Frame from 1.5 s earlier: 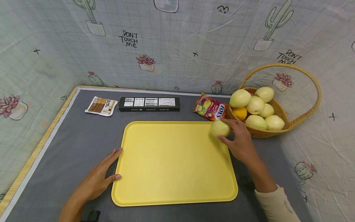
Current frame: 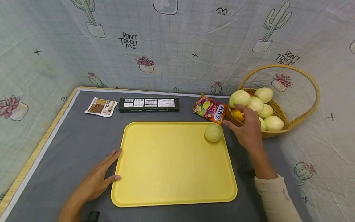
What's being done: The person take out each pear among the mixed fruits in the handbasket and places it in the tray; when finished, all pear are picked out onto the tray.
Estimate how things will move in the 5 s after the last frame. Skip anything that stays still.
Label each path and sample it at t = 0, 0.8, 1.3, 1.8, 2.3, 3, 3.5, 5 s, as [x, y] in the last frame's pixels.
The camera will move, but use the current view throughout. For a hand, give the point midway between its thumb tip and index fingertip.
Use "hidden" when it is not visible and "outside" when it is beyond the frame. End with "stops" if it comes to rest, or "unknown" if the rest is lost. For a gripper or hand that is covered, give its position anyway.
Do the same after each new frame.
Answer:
pale green pear: [240, 99] [240, 99] [239, 98] [239, 99] [229, 102] [208, 113] [196, 121] [188, 128]
right hand: [229, 114] [237, 96] [237, 95] [236, 95] [227, 99] [204, 112] [191, 121] [183, 128]

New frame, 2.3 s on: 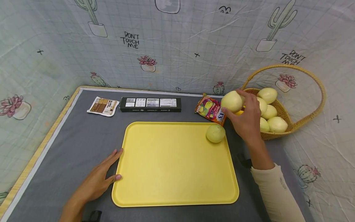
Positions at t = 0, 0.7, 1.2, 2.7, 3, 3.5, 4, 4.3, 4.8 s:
pale green pear: [232, 102] [210, 113] [197, 121] [189, 128] [189, 128] [198, 132] stops
right hand: [229, 99] [206, 113] [192, 122] [185, 128] [186, 126] [205, 114] [233, 106] [247, 104] [256, 102]

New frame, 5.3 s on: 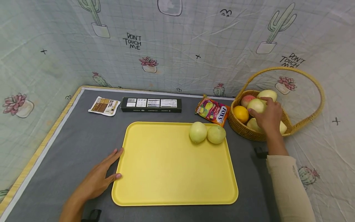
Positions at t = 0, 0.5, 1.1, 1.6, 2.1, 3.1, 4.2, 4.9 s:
pale green pear: [257, 107] [257, 107] [254, 103] [240, 101] [220, 104] [183, 119] [174, 129] [173, 134]
right hand: [255, 103] [255, 103] [253, 101] [237, 100] [216, 104] [179, 122] [169, 130] [171, 128]

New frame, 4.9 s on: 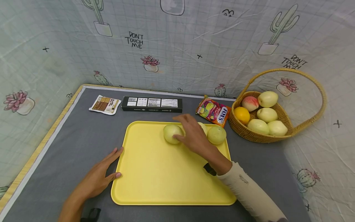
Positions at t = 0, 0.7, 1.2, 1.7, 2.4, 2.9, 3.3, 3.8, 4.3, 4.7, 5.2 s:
pale green pear: [173, 134] [168, 152] stops
pale green pear: [268, 99] [268, 99] [268, 99] [268, 99] [267, 99] [268, 99] [267, 99] [267, 98] [263, 97] [254, 99] [246, 110]
right hand: [172, 127] [199, 113] [228, 107] [247, 100] [263, 94] [267, 93] [266, 93] [267, 93] [262, 93] [253, 96] [244, 108]

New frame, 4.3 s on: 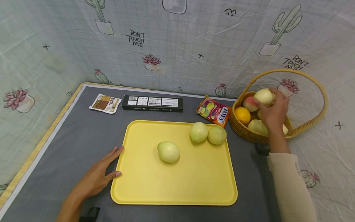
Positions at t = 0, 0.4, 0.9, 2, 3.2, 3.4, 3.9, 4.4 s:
pale green pear: [264, 97] [255, 100] [247, 110] [230, 147] [216, 163] stops
right hand: [263, 93] [254, 96] [245, 109] [228, 150] [219, 162] [220, 159] [236, 143] [253, 130]

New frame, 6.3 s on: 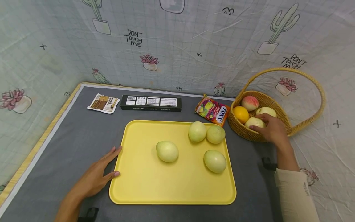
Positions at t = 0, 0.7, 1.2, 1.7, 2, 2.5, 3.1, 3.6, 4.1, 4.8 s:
pale green pear: [256, 125] [258, 118] [243, 118] [220, 131] [210, 138] [195, 155] [191, 157] stops
right hand: [253, 121] [257, 113] [242, 116] [219, 129] [207, 138] [190, 155] [185, 160] [189, 154] [208, 134] [241, 115]

